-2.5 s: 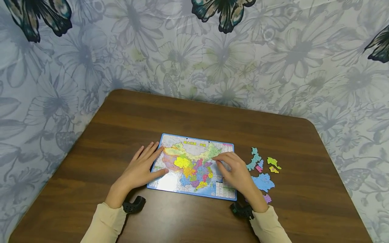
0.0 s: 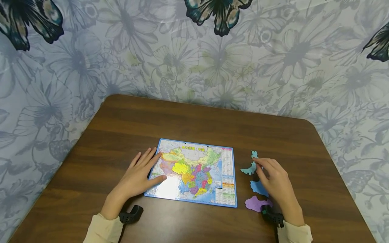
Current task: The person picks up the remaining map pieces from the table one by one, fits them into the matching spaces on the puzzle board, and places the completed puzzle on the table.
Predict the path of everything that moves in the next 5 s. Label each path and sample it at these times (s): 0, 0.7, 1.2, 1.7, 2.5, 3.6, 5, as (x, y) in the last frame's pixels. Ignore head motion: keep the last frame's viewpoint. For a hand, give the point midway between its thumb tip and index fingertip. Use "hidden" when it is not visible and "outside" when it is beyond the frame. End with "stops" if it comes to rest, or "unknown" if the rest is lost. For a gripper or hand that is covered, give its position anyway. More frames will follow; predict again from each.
purple map puzzle piece: (257, 204) (257, 204) (257, 204) (257, 204) (258, 208) (253, 203) (243, 194)
right hand: (256, 165) (257, 170) (255, 180) (252, 194) (249, 199) (246, 200) (238, 192)

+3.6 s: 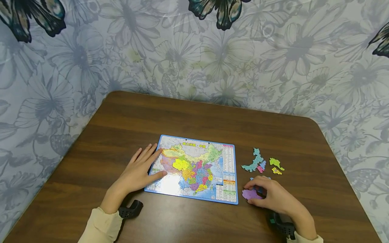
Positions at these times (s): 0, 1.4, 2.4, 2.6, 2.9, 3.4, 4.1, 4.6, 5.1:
purple map puzzle piece: (253, 196) (245, 185) (244, 184) (243, 183) (242, 182) (238, 179) (229, 177) (220, 174) (212, 171)
right hand: (247, 197) (239, 189) (245, 187) (244, 186) (244, 186) (239, 184) (230, 182) (222, 179) (213, 174)

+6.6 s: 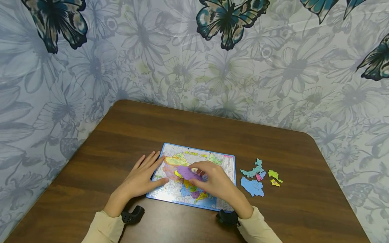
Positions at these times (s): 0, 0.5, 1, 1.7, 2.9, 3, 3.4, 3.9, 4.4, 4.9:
purple map puzzle piece: (188, 173) (184, 174) (177, 175) (173, 175) stops
right hand: (188, 176) (183, 177) (177, 178) (172, 178) (176, 183) (176, 183) (176, 182) (177, 180) (177, 182) (177, 183)

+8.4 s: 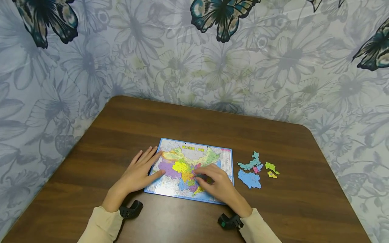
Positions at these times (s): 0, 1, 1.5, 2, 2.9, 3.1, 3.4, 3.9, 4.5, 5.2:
right hand: (195, 179) (216, 174) (227, 172) (236, 170) (240, 174) (240, 174) (240, 174) (245, 176) stops

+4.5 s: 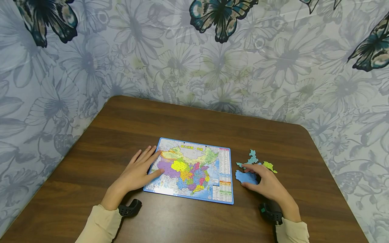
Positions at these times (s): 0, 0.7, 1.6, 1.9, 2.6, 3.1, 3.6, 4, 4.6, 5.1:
large blue map puzzle piece: (247, 178) (246, 176) (240, 171) (239, 171) (234, 168) (230, 165) (222, 163) (217, 162) (210, 161) (205, 158)
right hand: (243, 176) (242, 175) (238, 171) (236, 171) (231, 170) (227, 167) (220, 165) (217, 165) (211, 163) (205, 159)

